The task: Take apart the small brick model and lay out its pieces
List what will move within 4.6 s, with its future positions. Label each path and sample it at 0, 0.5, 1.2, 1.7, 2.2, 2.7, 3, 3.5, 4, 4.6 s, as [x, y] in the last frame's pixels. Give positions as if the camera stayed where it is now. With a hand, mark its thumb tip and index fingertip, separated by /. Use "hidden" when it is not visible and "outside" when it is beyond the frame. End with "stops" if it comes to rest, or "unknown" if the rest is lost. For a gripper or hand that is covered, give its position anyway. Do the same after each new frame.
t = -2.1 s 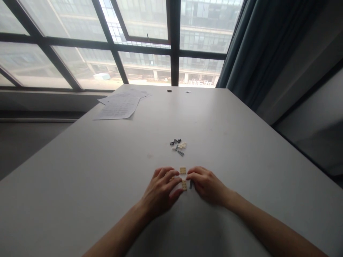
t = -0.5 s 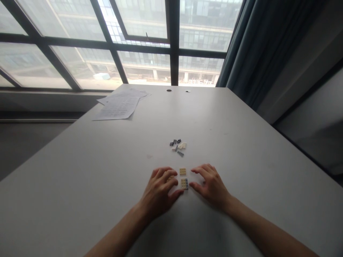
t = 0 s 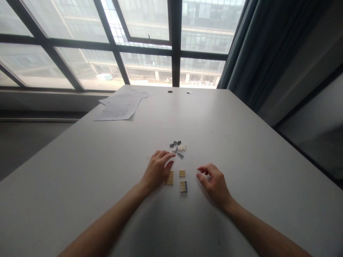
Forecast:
small white brick: [174, 149] [173, 149] [183, 166] [191, 167] [191, 170] stops
square gray brick: [175, 143] [175, 143] [175, 143] [175, 143] [175, 143] [175, 143] [175, 143] [176, 142] [175, 139] [187, 167]
left hand: [172, 161]/[176, 157] [172, 151]/[173, 151] [182, 164]/[182, 166] [175, 160]/[174, 162] [173, 160]/[172, 162] [169, 157]/[168, 157] [173, 150]/[171, 143] [176, 144]/[179, 143] [176, 141]/[176, 138] [185, 165]/[188, 162]
right hand: [200, 174]/[199, 172] [200, 173]/[199, 172] [190, 168]/[185, 164] [193, 167]/[190, 166] [191, 171]/[190, 169] [193, 171]/[192, 171] [192, 170]/[191, 165] [193, 169]/[191, 165] [196, 166]/[193, 163] [188, 171]/[185, 162]

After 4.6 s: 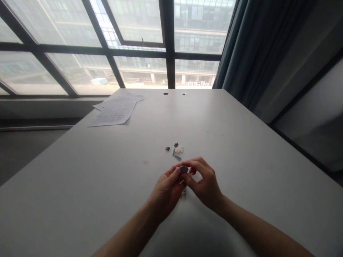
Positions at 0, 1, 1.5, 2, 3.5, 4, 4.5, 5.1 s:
square gray brick: [183, 170] [183, 171] [185, 169] [183, 171] [196, 190] stops
left hand: [181, 168]/[185, 164] [181, 171]/[182, 171] [184, 173]/[184, 169] [184, 172]/[185, 173] [169, 183]/[169, 185] [162, 181]/[163, 182] stops
right hand: [185, 174]/[182, 165] [187, 174]/[180, 168] [189, 172]/[187, 164] [186, 176]/[184, 170] [201, 192]/[197, 189] [200, 195]/[194, 187] [197, 195]/[190, 194] [195, 191]/[192, 186]

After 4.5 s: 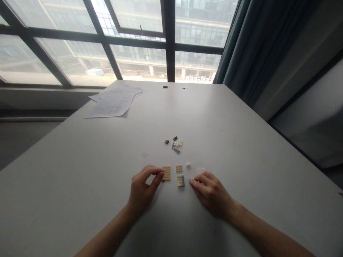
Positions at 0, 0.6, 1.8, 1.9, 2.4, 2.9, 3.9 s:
square black brick: [167, 142] [167, 142] [167, 143] [168, 147] [169, 148] [177, 160] [193, 190]
left hand: [162, 175]/[162, 175] [162, 174]/[163, 175] [165, 144]/[166, 144] [164, 145]/[165, 146] [168, 149]/[170, 149] [179, 163]/[179, 164] [190, 194]/[193, 190]
right hand: [195, 187]/[188, 186] [193, 183]/[190, 179] [198, 176]/[195, 173] [198, 176]/[195, 173] [199, 175]/[195, 172] [194, 174]/[191, 166] [205, 172]/[199, 167]

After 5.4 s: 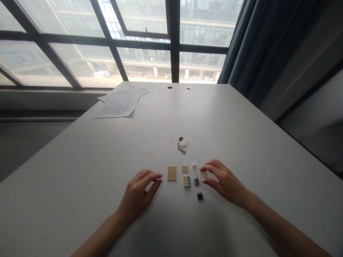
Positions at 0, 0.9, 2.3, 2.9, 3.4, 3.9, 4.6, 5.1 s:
long white studded plate: [186, 143] [186, 143] [186, 143] [186, 143] [199, 164] [195, 170] [192, 169] [191, 174]
left hand: [158, 180]/[161, 178] [163, 187]/[167, 186] [171, 172]/[173, 172] [166, 151]/[168, 151] [187, 176]/[184, 167] [190, 177]/[194, 170] [187, 177]/[192, 176] [190, 183]/[195, 169]
right hand: [204, 179]/[201, 172] [185, 219]/[187, 212] [205, 165]/[203, 158] [187, 144]/[188, 142] [198, 170]/[197, 162] [197, 164]/[194, 170] [193, 170]/[193, 166] [195, 174]/[195, 165]

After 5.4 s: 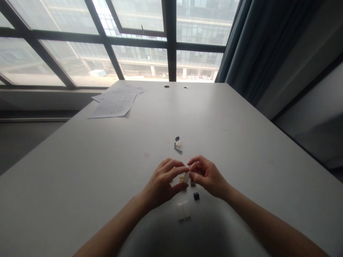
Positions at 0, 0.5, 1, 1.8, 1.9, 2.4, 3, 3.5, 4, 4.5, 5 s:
flat white tile: [181, 211] [181, 211] [181, 211] [181, 211] [181, 211] [181, 211] hidden hidden hidden [182, 211] [168, 221]
long white studded plate: [186, 177] [166, 173] [167, 192] [166, 192] [166, 192] [166, 191] [163, 191] [162, 191] [163, 195] stops
narrow white studded plate: hidden hidden [179, 145] [179, 145] [179, 145] [179, 144] [168, 192] [171, 195] stops
small cream piece: [178, 143] [178, 143] [178, 143] [188, 141] stops
left hand: [186, 182]/[189, 171] [168, 178]/[166, 169] [164, 200]/[168, 189] [165, 200]/[168, 189] [165, 200]/[168, 188] [166, 201]/[167, 188] [164, 198]/[164, 187] [165, 200]/[165, 188] [170, 201]/[171, 191] stops
right hand: [190, 175]/[189, 167] [186, 187]/[184, 180] [188, 152]/[183, 145] [189, 140]/[188, 140] [186, 140]/[186, 137] [179, 144]/[179, 143] [172, 198]/[169, 189] [179, 212]/[178, 193] [180, 223]/[181, 205] [188, 216]/[185, 209] [178, 223]/[171, 217]

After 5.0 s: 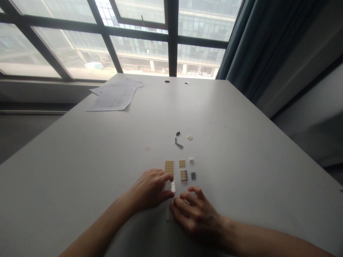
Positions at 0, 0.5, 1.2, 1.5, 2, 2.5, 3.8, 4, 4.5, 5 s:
large tan plate: [169, 167] [169, 167] [169, 167] [170, 169] [170, 163] [167, 158] stops
square black brick: hidden [202, 188] [206, 179] [206, 179] [206, 179] [206, 179] [206, 179] [206, 179] hidden hidden
long white studded plate: [164, 187] [164, 187] [164, 187] [164, 187] [164, 187] [164, 187] [164, 178] [164, 177] hidden hidden
narrow white studded plate: [173, 187] [180, 190] [193, 194] stops
left hand: [171, 193]/[172, 184] [180, 198]/[179, 188] [170, 172]/[170, 160] [172, 175]/[176, 164] [171, 165]/[174, 162] [167, 183]/[171, 170] [165, 179]/[168, 174] [164, 180]/[167, 174] [180, 177]/[182, 171] [181, 175]/[183, 171]
right hand: [179, 214]/[172, 209] [205, 189]/[202, 188] [199, 168]/[194, 162] [183, 164]/[180, 164] [178, 160]/[175, 161] [194, 164]/[190, 159] [180, 180]/[174, 169] [183, 180]/[180, 164] [194, 175]/[189, 170] [191, 177]/[188, 172]

